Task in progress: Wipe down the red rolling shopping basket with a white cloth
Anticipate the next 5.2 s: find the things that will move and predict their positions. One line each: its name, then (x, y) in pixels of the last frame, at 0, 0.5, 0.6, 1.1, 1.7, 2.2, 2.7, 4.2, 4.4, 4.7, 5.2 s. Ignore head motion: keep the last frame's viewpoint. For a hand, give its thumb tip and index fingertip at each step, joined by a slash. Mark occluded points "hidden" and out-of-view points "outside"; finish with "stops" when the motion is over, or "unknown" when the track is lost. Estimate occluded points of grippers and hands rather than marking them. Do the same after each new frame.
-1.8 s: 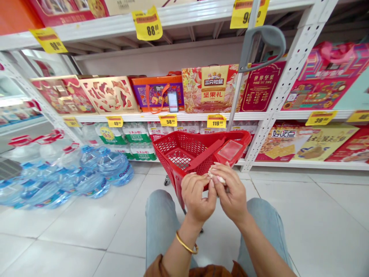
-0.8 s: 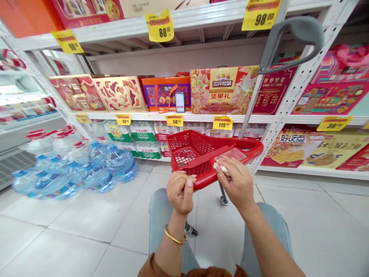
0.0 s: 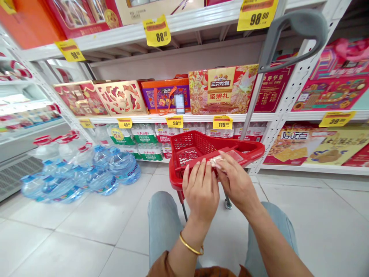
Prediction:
red rolling shopping basket: (208, 155) (208, 154) (207, 154) (205, 156) (203, 156) (201, 156) (202, 155) (200, 156) stops
white patterned cloth: (216, 162) (213, 164) (219, 162) (221, 160) (198, 167) (209, 164) (194, 169) (211, 164) (219, 162) (219, 162) (212, 166)
left hand: (212, 175)/(213, 165) (213, 176)/(214, 167) (212, 176)/(213, 167) (203, 177)/(207, 169) (197, 179)/(201, 172) (196, 179)/(199, 172) (193, 180)/(198, 175) (192, 179)/(195, 173) (190, 180)/(194, 173) (189, 180)/(193, 173) (177, 176)/(182, 172)
right hand: (218, 172)/(212, 160) (217, 170)/(212, 162) (221, 167)/(216, 160) (223, 163)/(219, 157) (200, 176)/(195, 168) (212, 168)/(208, 161) (197, 176)/(192, 168) (212, 167)/(210, 162) (221, 164)/(219, 159) (222, 165)/(220, 159) (212, 170)/(212, 163)

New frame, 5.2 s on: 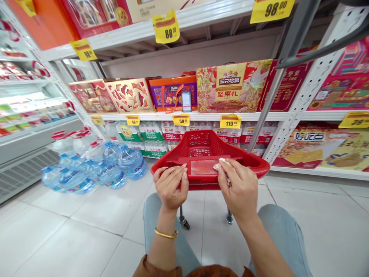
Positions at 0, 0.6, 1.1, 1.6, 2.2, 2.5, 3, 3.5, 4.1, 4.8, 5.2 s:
white patterned cloth: (220, 165) (221, 164) (236, 168) (222, 165) (245, 169) (225, 166) (226, 168) (244, 168) (230, 170) (238, 171) (245, 169)
left hand: (184, 174)/(189, 170) (215, 181)/(219, 168) (221, 181)/(221, 170) (216, 182)/(220, 170) (218, 181)/(221, 170) (217, 181)/(220, 170) (218, 181)/(221, 170) (215, 180)/(219, 169) (218, 179)/(221, 167) (226, 182)/(231, 172) (227, 181)/(230, 171)
right hand: (220, 170)/(220, 163) (220, 175)/(218, 166) (238, 173)/(237, 167) (222, 175)/(220, 167) (247, 172)/(244, 166) (227, 176)/(223, 167) (228, 176)/(225, 168) (246, 174)/(243, 166) (232, 179)/(229, 170) (243, 174)/(238, 169) (252, 169)/(246, 165)

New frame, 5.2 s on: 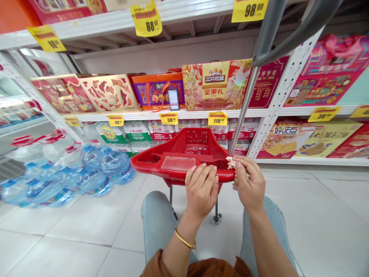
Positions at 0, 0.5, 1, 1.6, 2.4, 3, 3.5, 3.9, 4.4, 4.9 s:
red rolling shopping basket: (192, 155) (191, 156) (190, 156) (188, 157) (185, 155) (184, 156) (181, 154) (179, 155) (178, 156) (178, 158)
white patterned cloth: (232, 164) (218, 167) (224, 166) (217, 163) (222, 167) (221, 162) (212, 166) (213, 166) (209, 168) (199, 175)
left hand: (215, 177)/(218, 168) (213, 180)/(215, 170) (214, 178)/(216, 168) (211, 176)/(214, 167) (206, 176)/(211, 168) (206, 177)/(208, 166) (214, 177)/(217, 169) (210, 178)/(214, 171) (205, 182)/(211, 177) (199, 187)/(204, 181)
right hand: (238, 163)/(232, 160) (217, 180)/(213, 171) (228, 166)/(223, 162) (218, 173)/(213, 165) (225, 162)/(219, 163) (227, 159)/(221, 155) (218, 168)/(211, 165) (218, 162)/(209, 161) (215, 165)/(207, 163) (205, 177)/(197, 173)

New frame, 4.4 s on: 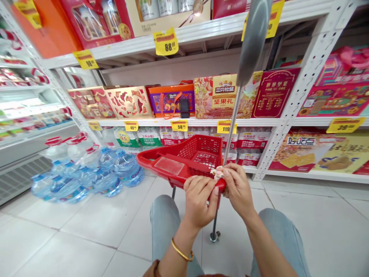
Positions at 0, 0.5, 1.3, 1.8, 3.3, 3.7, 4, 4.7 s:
white patterned cloth: (219, 175) (210, 180) (215, 178) (212, 182) (213, 179) (218, 189) (216, 189) (215, 192)
left hand: (215, 188)/(221, 183) (209, 192)/(214, 187) (209, 192)/(213, 188) (206, 192)/(210, 189) (212, 191)/(212, 176) (217, 194)/(211, 175) (215, 191)/(211, 178) (214, 191)/(211, 179)
right hand: (225, 172)/(217, 170) (215, 183)/(207, 178) (222, 183)/(214, 176) (217, 191)/(209, 180) (215, 187)/(213, 182) (225, 184)/(221, 173) (216, 175)/(224, 180) (210, 175)/(215, 179)

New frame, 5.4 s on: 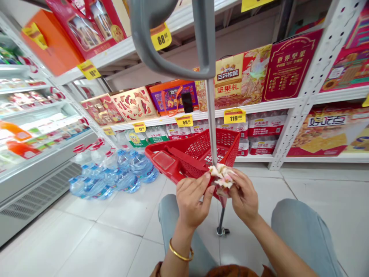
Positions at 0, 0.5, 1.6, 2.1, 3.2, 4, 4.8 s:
red rolling shopping basket: (197, 156) (195, 150) (188, 174) (187, 164) (194, 162) (198, 159) (201, 157)
white patterned cloth: (222, 177) (213, 150) (195, 146) (193, 120) (203, 156) (201, 132) (205, 156)
left hand: (212, 186)/(212, 175) (198, 182)/(203, 179) (183, 142)/(197, 127) (182, 125)/(198, 110) (194, 152)/(206, 141) (191, 136)/(204, 119) (200, 158)/(209, 144)
right hand: (230, 183)/(227, 173) (218, 156)/(218, 144) (195, 150)/(194, 134) (193, 126)/(194, 103) (203, 159)/(202, 145) (197, 130)/(193, 116) (201, 162)/(202, 145)

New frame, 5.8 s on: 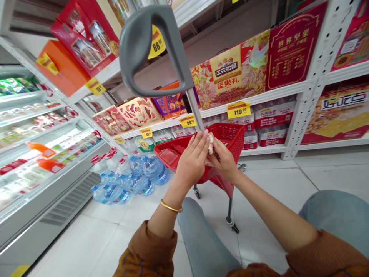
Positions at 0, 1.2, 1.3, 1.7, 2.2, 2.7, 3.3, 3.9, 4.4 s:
red rolling shopping basket: (205, 156) (215, 154) (215, 153) (216, 154) (218, 155) (216, 156) (218, 156) (217, 158) (221, 157)
white patterned cloth: (211, 143) (224, 172) (226, 173) (226, 174) (226, 168) (224, 175) (225, 174) (225, 177) (227, 177)
left hand: (204, 153)/(213, 136) (218, 173)/(221, 163) (217, 173)/(220, 163) (220, 174)/(223, 163) (222, 178)/(226, 166) (220, 180)/(222, 171) (220, 180)/(224, 171) (221, 180)/(230, 170) (222, 179)/(229, 171)
right hand: (208, 152)/(207, 133) (224, 181)/(224, 170) (225, 183)/(224, 171) (231, 180)/(223, 172) (227, 169)/(223, 168) (223, 179)/(223, 172) (227, 179)/(227, 170) (225, 183)/(225, 174) (228, 184)/(228, 174)

